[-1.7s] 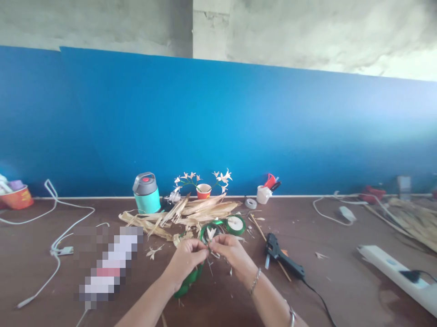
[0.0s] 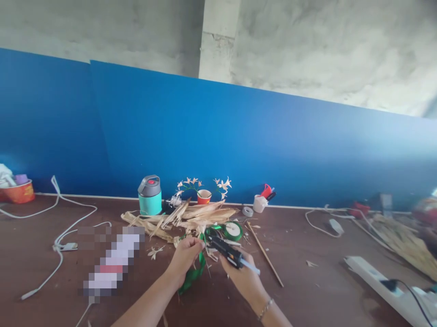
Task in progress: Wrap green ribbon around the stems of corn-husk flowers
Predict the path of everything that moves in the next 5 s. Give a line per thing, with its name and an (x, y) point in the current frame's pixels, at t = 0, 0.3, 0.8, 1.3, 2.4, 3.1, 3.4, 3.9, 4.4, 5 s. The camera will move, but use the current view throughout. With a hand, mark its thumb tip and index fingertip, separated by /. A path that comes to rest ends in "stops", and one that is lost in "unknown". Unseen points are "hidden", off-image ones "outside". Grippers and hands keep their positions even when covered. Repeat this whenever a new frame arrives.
corn-husk flower with stem: (201, 232) (202, 232) (203, 231) (202, 230) (197, 226) (210, 233) (216, 241) (216, 244) (215, 246) (214, 247)
length of green ribbon: (194, 272) (195, 273) (195, 274) (194, 273) (194, 268) (195, 278) (189, 287) (191, 283) (187, 287) (189, 286)
black hot glue gun: (226, 250) (224, 254) (223, 254) (224, 256) (227, 252) (271, 261) stops
left hand: (205, 242)/(200, 251) (207, 244)/(204, 250) (208, 244)/(204, 251) (207, 244)/(203, 252) (202, 238)/(198, 245) (212, 248)/(205, 255) (213, 256)/(204, 261) (214, 259)/(210, 261) (210, 264)/(208, 264) (209, 263)/(208, 264)
right hand: (223, 256)/(223, 253) (221, 259)/(219, 259) (220, 259)/(219, 260) (220, 259)/(220, 264) (226, 260)/(224, 260) (231, 240)/(225, 243) (215, 247)/(214, 251) (213, 251)/(219, 257) (213, 253)/(221, 261) (212, 254)/(218, 259)

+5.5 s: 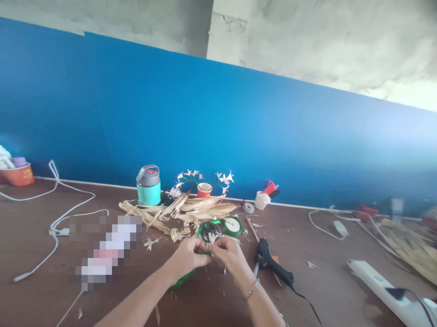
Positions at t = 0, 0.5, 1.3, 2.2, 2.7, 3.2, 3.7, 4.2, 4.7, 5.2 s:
length of green ribbon: (184, 278) (181, 284) (182, 283) (177, 280) (176, 282) (182, 279) (183, 277) (198, 253) (169, 265) (169, 268)
left hand: (212, 258)/(207, 256) (210, 258)/(206, 255) (209, 261)/(207, 255) (203, 261)/(203, 262) (210, 263)/(203, 263) (211, 255)/(205, 257) (211, 255)/(206, 256) (207, 256)/(206, 258) (201, 257)/(206, 260) (204, 259)/(206, 259)
right hand: (210, 247)/(214, 253) (209, 246)/(214, 252) (209, 247)/(216, 252) (207, 255)/(214, 257) (208, 253)/(214, 257) (208, 248)/(214, 256) stops

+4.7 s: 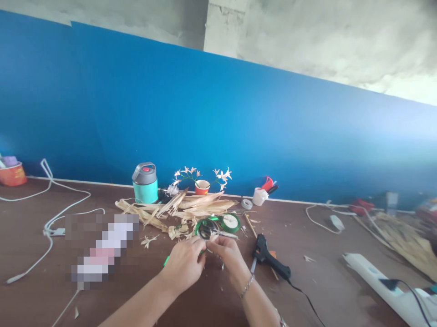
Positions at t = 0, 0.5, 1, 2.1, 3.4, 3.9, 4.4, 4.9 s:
length of green ribbon: (167, 262) (167, 265) (168, 266) (197, 250) (194, 249) (193, 247) (193, 249) (194, 254)
left hand: (199, 253)/(204, 256) (202, 255)/(204, 255) (210, 262)/(206, 252) (201, 248)/(202, 254) (200, 242)/(200, 250) (197, 240)/(198, 248) (199, 243)/(199, 249) (201, 246)/(201, 253)
right hand: (206, 242)/(214, 251) (206, 244)/(210, 251) (206, 243)/(211, 249) (207, 240)/(207, 247) (221, 232)/(216, 240) (217, 234)/(219, 246) (214, 239)/(216, 249) (219, 235)/(220, 243)

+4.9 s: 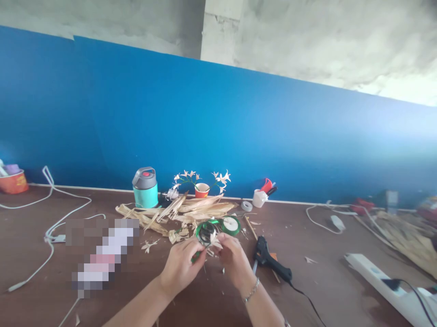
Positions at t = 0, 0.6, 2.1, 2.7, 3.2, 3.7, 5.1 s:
corn-husk flower with stem: (214, 242) (216, 245) (211, 238) (211, 242) (211, 238) (205, 232) (211, 240)
length of green ribbon: (195, 258) (194, 262) (195, 254) (168, 260) (167, 261) (199, 253) (188, 274)
left hand: (202, 250)/(202, 257) (205, 254)/(204, 260) (201, 246)/(202, 253) (203, 251)/(203, 258) (202, 248)/(202, 256) (200, 242)/(199, 248) (209, 253)/(205, 259)
right hand: (219, 238)/(221, 246) (224, 234)/(221, 240) (221, 248)/(217, 241) (219, 243)/(215, 242) (212, 247)/(211, 244) (226, 240)/(222, 235) (210, 245)/(212, 249)

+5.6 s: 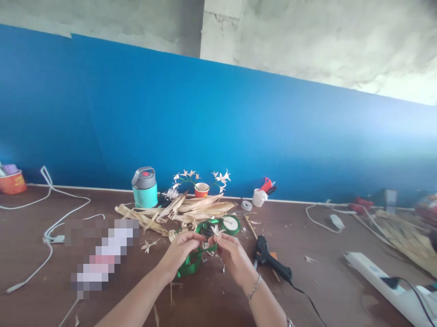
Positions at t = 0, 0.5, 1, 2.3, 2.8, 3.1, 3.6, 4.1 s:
corn-husk flower with stem: (216, 233) (213, 238) (214, 237) (193, 250) (190, 249) (189, 246) (189, 244) (187, 242)
length of green ribbon: (190, 263) (201, 262) (203, 262) (212, 254) (208, 259) (206, 258) (204, 254) (200, 251)
black-handled scissors: (215, 232) (215, 232) (215, 232) (215, 232) (209, 236) (214, 228) (210, 244) (206, 254)
left hand: (199, 241)/(205, 242) (204, 248)/(208, 252) (201, 243)/(208, 243) (198, 239)/(199, 240) (197, 241)/(198, 235) (196, 236)/(195, 232) (195, 235)/(194, 230) (194, 232)/(190, 229)
right hand: (216, 239)/(215, 244) (213, 244)/(213, 246) (215, 242)/(214, 241) (215, 238)/(206, 231) (218, 238)/(210, 232) (223, 229)/(219, 220) (217, 239)/(212, 238) (212, 262)/(208, 246)

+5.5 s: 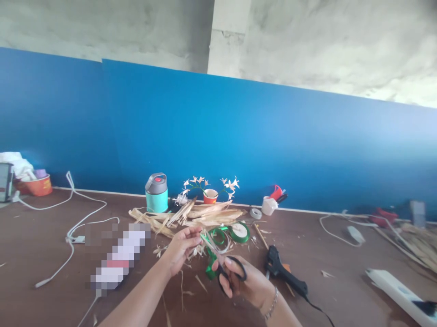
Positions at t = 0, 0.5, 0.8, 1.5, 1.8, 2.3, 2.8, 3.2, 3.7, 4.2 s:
corn-husk flower with stem: (197, 249) (196, 249) (193, 247) (200, 246) (201, 249) (204, 248) (210, 255) stops
black-handled scissors: (223, 262) (223, 256) (218, 263) (216, 265) (216, 267) (218, 268) (219, 270) stops
left hand: (202, 240)/(201, 230) (203, 239)/(201, 231) (197, 233)/(195, 226) (203, 238)/(200, 241) (204, 241)/(199, 246) (203, 239)/(199, 243) (208, 246)/(202, 250) stops
right hand: (224, 258)/(214, 270) (223, 258)/(214, 261) (214, 265)/(212, 274) (207, 268)/(207, 269) (206, 271)/(207, 269) (208, 270)/(207, 266) (208, 272)/(208, 261) (207, 271)/(209, 264) (206, 268)/(211, 258) (206, 270)/(212, 257)

